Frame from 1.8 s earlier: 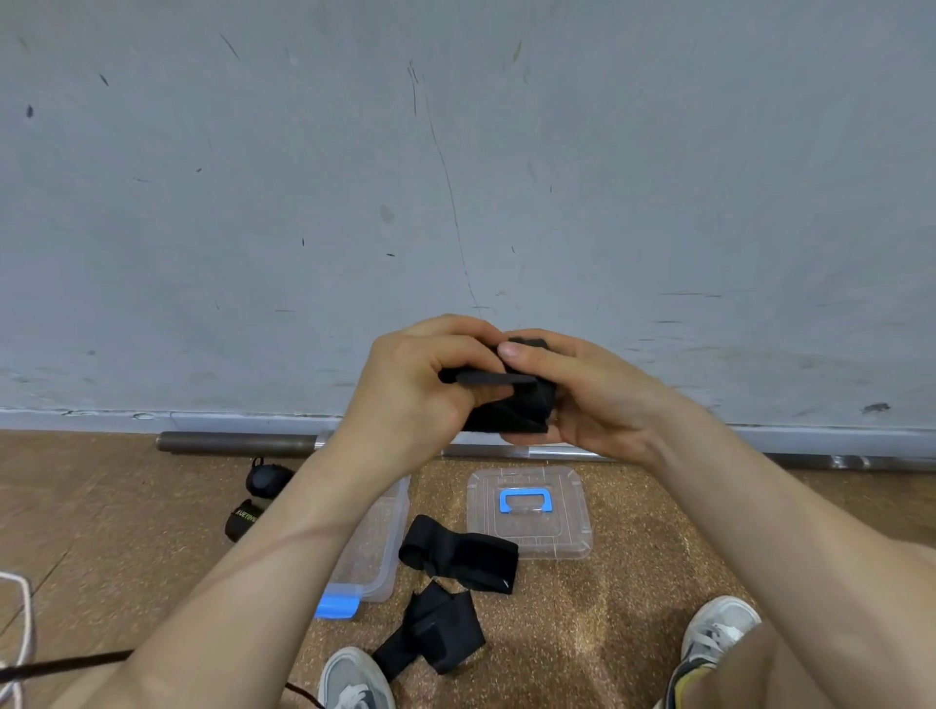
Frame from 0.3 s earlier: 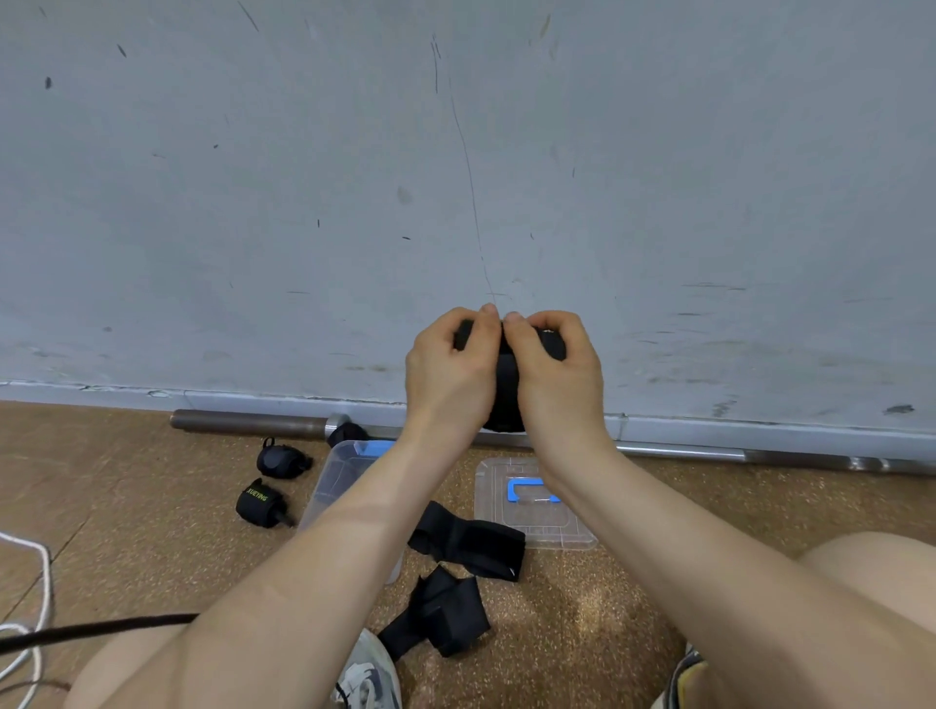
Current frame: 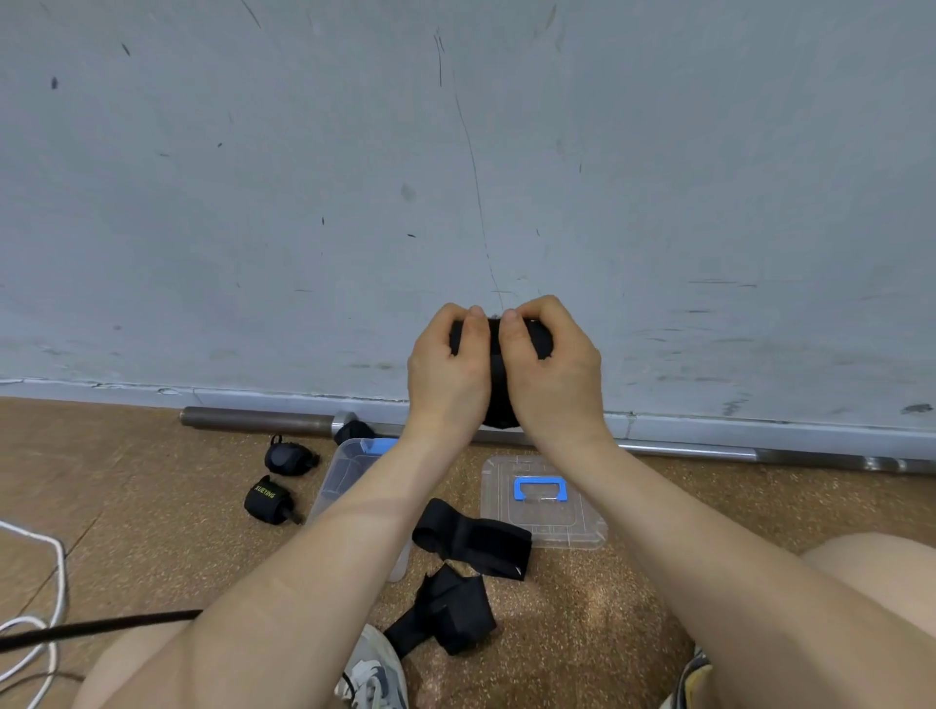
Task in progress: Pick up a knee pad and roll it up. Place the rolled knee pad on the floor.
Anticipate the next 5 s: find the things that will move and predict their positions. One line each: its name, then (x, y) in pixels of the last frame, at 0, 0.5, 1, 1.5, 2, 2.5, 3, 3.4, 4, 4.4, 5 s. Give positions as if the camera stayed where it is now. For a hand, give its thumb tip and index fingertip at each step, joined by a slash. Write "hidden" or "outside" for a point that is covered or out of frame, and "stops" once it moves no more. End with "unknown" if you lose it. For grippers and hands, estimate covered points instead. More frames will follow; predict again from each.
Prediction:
rolled black knee pad: (500, 365) (508, 407) (338, 494) (263, 427) (315, 439) stops
black knee wrap with white logo: (449, 613) (449, 613) (449, 613) (449, 613) (455, 596) (462, 604) (422, 451) (516, 468) (465, 444) (467, 422) (425, 515)
black knee wrap with velcro strip: (474, 539) (474, 539) (474, 539) (474, 539) (474, 539) (457, 527) (493, 393) (456, 389) (504, 364) (526, 342) (536, 395)
left hand: (474, 310)/(486, 338) (523, 425)/(497, 375) (312, 497)/(293, 462) (246, 443)/(239, 433) (457, 602)/(464, 577) (459, 584)/(452, 581) (440, 376)/(453, 404) (436, 325)/(451, 334) (449, 316)/(461, 346) (486, 348)/(460, 295) (462, 450)/(422, 462)
right hand: (501, 312)/(499, 328) (492, 339)/(486, 373) (335, 476)/(325, 470) (369, 507)/(359, 504) (502, 546)/(506, 504) (494, 539)/(495, 541) (504, 353)/(485, 330) (500, 383)/(464, 346) (504, 280)/(484, 325) (561, 278)/(538, 292) (609, 274)/(605, 277)

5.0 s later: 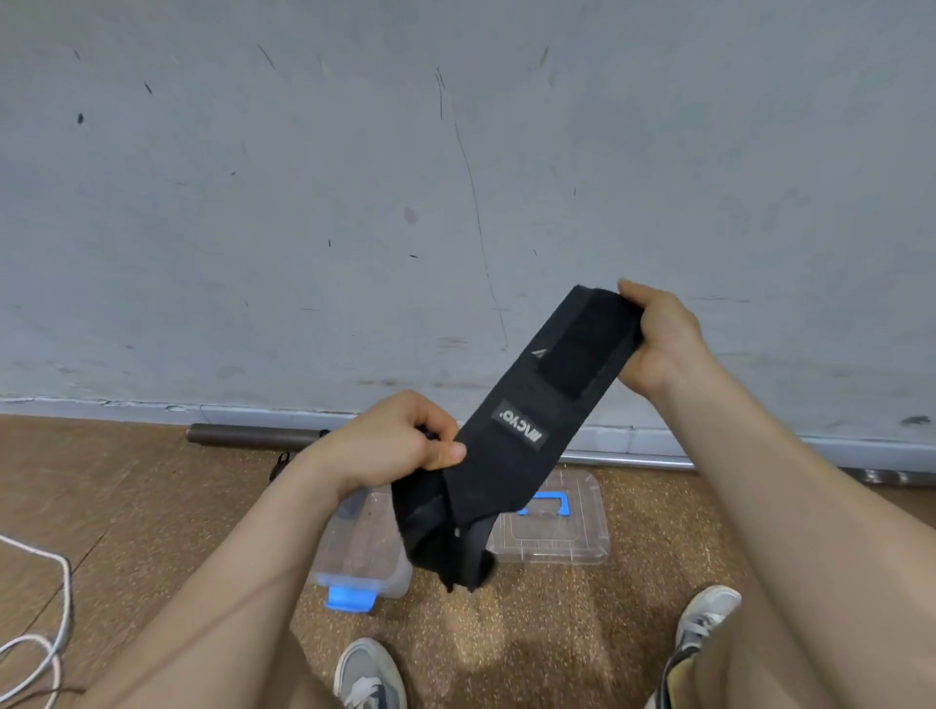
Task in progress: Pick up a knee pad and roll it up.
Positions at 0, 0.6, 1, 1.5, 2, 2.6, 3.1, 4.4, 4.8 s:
black knee wrap with white logo: (427, 526) (418, 441) (439, 485) (416, 500) (437, 432) (567, 480) (494, 472) (464, 395) (434, 420)
black knee wrap with velcro strip: (534, 409) (493, 438) (503, 442) (499, 396) (469, 425) (560, 473) (515, 466) (524, 380) (518, 391)
left hand: (463, 463)/(424, 475) (446, 341)/(451, 392) (477, 376)/(479, 396) (470, 401)/(467, 409) (373, 341)/(382, 345) (511, 384)/(521, 367) (535, 412)/(534, 393) (460, 381)/(475, 365) (398, 315)/(379, 277)
right hand: (603, 293)/(599, 295) (487, 410)/(453, 352) (487, 351)/(485, 353) (525, 315)/(541, 283) (469, 414)/(455, 378) (528, 454)/(521, 448) (542, 368)/(550, 366) (485, 320)/(490, 312) (539, 310)/(526, 306)

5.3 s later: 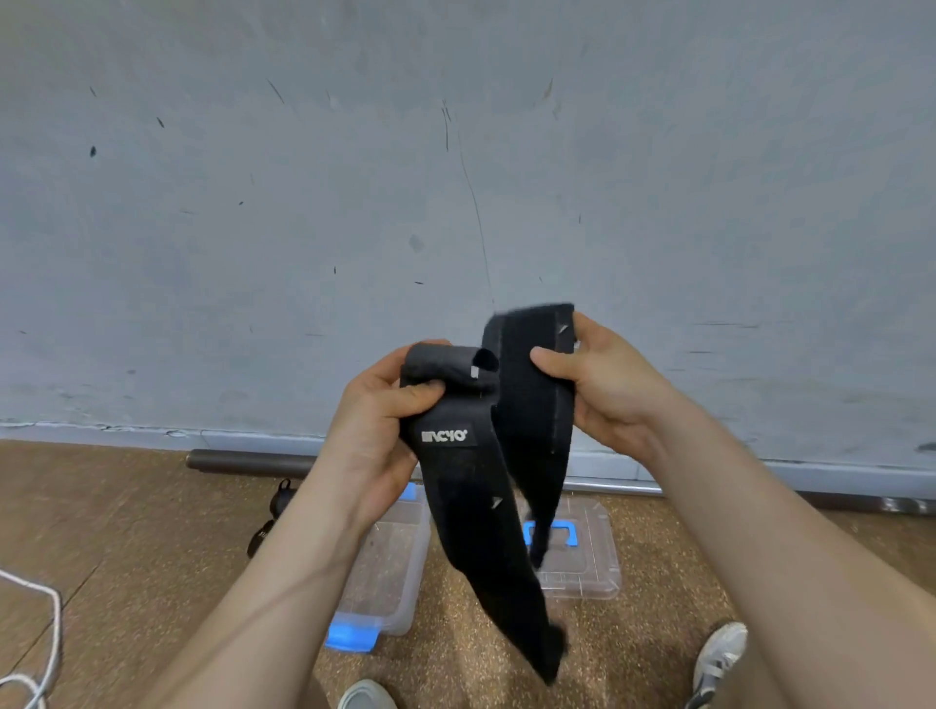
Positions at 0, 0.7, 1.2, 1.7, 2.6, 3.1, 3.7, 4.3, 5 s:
black knee wrap with white logo: (468, 490) (468, 457) (492, 512) (481, 455) (471, 492) (492, 458) (499, 499) (497, 490) (501, 498)
black knee wrap with velcro strip: (535, 402) (523, 393) (546, 390) (545, 347) (527, 448) (537, 445) (525, 432) (517, 453) (512, 468)
left hand: (450, 389)/(454, 347) (478, 379)/(453, 322) (473, 391)/(479, 374) (460, 362)/(473, 357) (455, 354)/(450, 358) (462, 361)/(463, 367) (472, 363)/(460, 385) (469, 349)/(458, 362) (469, 359)/(475, 347)
right hand: (533, 358)/(521, 324) (510, 357)/(507, 317) (546, 324)/(523, 317) (528, 377)/(522, 258) (468, 376)/(467, 354) (474, 380)/(489, 335) (492, 379)/(508, 355) (487, 369)/(492, 344) (498, 357)/(497, 344)

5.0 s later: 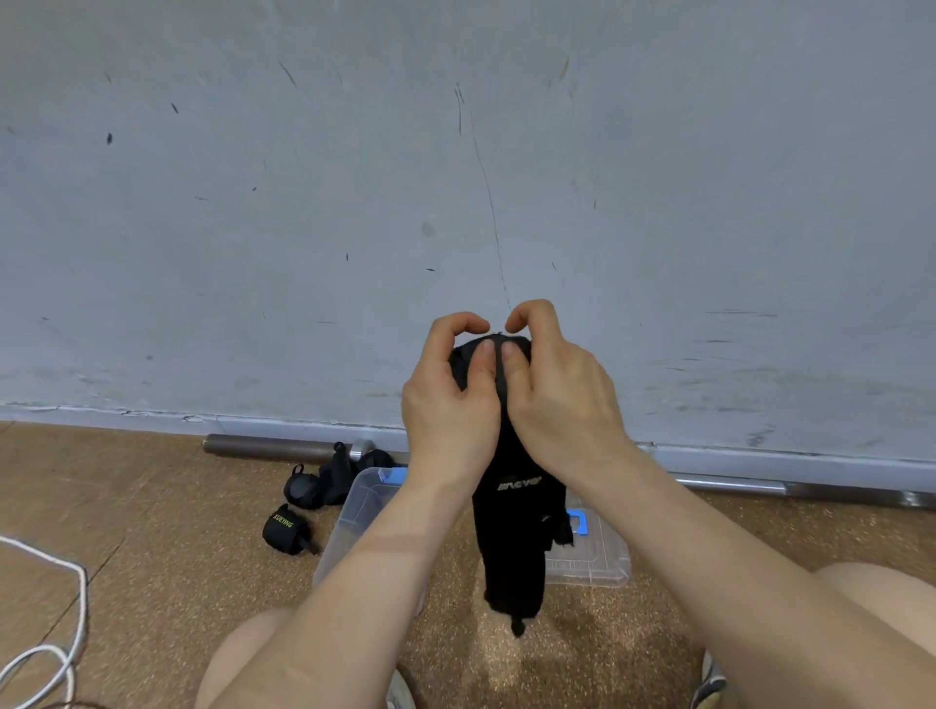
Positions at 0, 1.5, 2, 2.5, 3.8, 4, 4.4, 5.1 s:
black knee wrap with white logo: (512, 482) (494, 417) (533, 449) (536, 436) (520, 479) (524, 472) (508, 438) (479, 397)
black knee wrap with velcro strip: (524, 453) (512, 454) (540, 442) (529, 399) (504, 368) (502, 373) (495, 356) (547, 329)
left hand: (481, 343)/(487, 332) (467, 341)/(470, 335) (509, 369)/(511, 355) (507, 370)/(511, 371) (483, 368)/(489, 343) (489, 373)/(497, 342) (483, 358)/(468, 331) (471, 359)/(467, 340)
right hand: (510, 342)/(509, 329) (503, 384)/(489, 375) (530, 351)/(526, 349) (543, 335)/(557, 296) (545, 361)/(541, 364) (510, 377)/(522, 359) (511, 387)/(480, 375) (472, 429)/(523, 289)

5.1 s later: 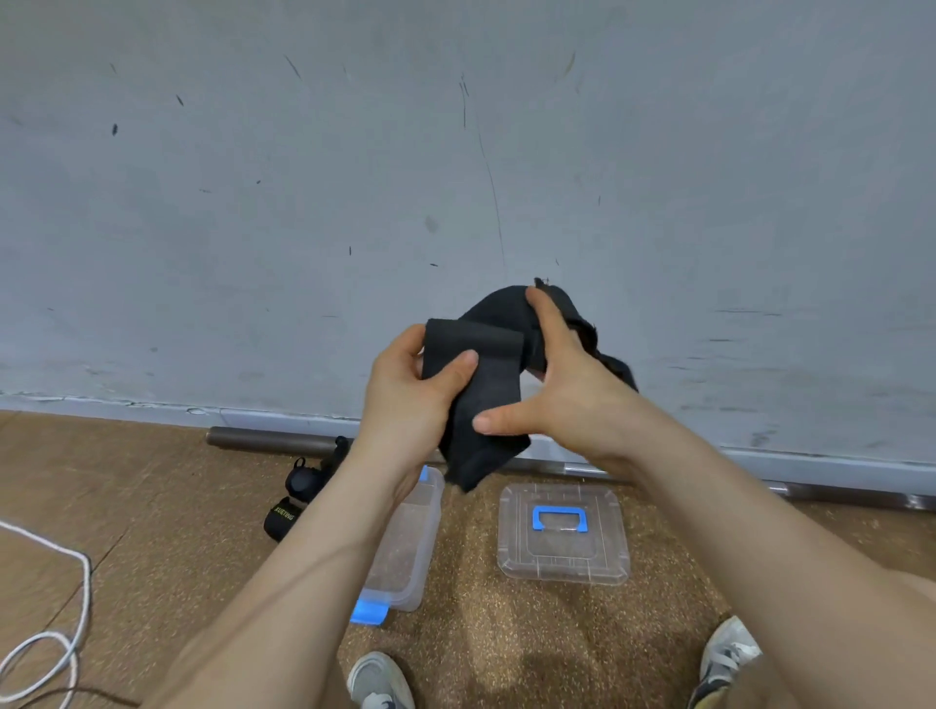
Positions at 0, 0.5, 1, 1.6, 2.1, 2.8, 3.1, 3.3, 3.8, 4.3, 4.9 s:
black knee wrap with white logo: (480, 392) (511, 328) (504, 319) (505, 322) (507, 323) (503, 327) (498, 333) (507, 332) (491, 344) (482, 341) (486, 354)
black knee wrap with velcro strip: (548, 325) (575, 451) (600, 453) (561, 435) (579, 433) (570, 438) (571, 439) (577, 437) (571, 443) (569, 438) (580, 457)
left hand: (472, 354)/(468, 334) (504, 400)/(505, 374) (489, 356)/(476, 350) (492, 375)/(493, 362) (491, 363)/(473, 357) (488, 361)/(477, 363) (488, 355)/(472, 372) (492, 363)/(475, 350) (483, 372)/(473, 336) (473, 350)/(461, 344) (494, 384)/(482, 354)
right hand: (472, 423)/(526, 284) (514, 347)/(522, 313) (501, 351)/(540, 297) (504, 364)/(531, 291) (494, 362)/(538, 276) (487, 376)/(527, 287) (481, 379)/(522, 289) (502, 365)/(535, 292) (494, 379)/(529, 302) (506, 367)/(532, 304) (509, 363)/(526, 323)

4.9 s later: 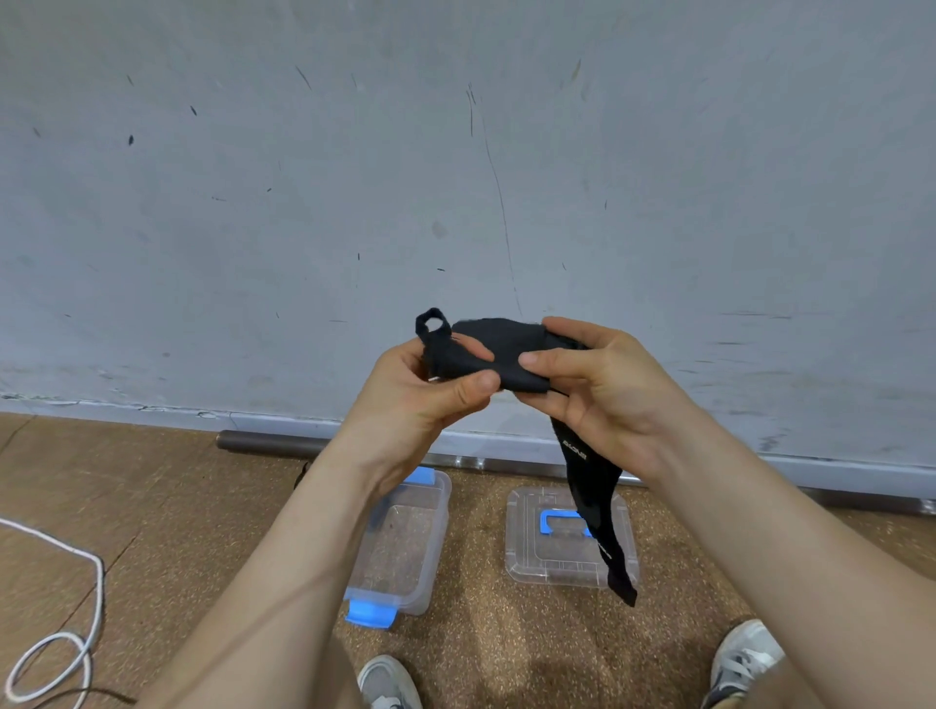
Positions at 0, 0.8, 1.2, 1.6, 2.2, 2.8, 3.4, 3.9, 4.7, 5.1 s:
black knee wrap with white logo: (494, 358) (482, 354) (480, 358) (483, 358) (495, 351) (499, 354) (498, 372) (499, 377) (482, 463) (489, 452)
black knee wrap with velcro strip: (588, 460) (578, 448) (549, 446) (556, 446) (533, 436) (521, 448) (547, 434) (551, 444) (483, 373) (486, 361)
left hand: (502, 387)/(491, 358) (487, 364)/(461, 347) (487, 383)/(484, 350) (487, 360)/(468, 348) (486, 350)/(487, 328) (502, 383)/(486, 335) (496, 368)/(476, 334) (501, 368)/(488, 352) (475, 377)/(490, 320) (470, 387)/(484, 319)
right hand: (517, 367)/(534, 328) (481, 388)/(527, 288) (519, 374)/(517, 313) (515, 382)/(523, 302) (536, 351)/(522, 323) (537, 357)/(519, 334) (517, 372)/(502, 337) (521, 368)/(507, 344) (523, 442)/(488, 361) (522, 436)/(480, 376)

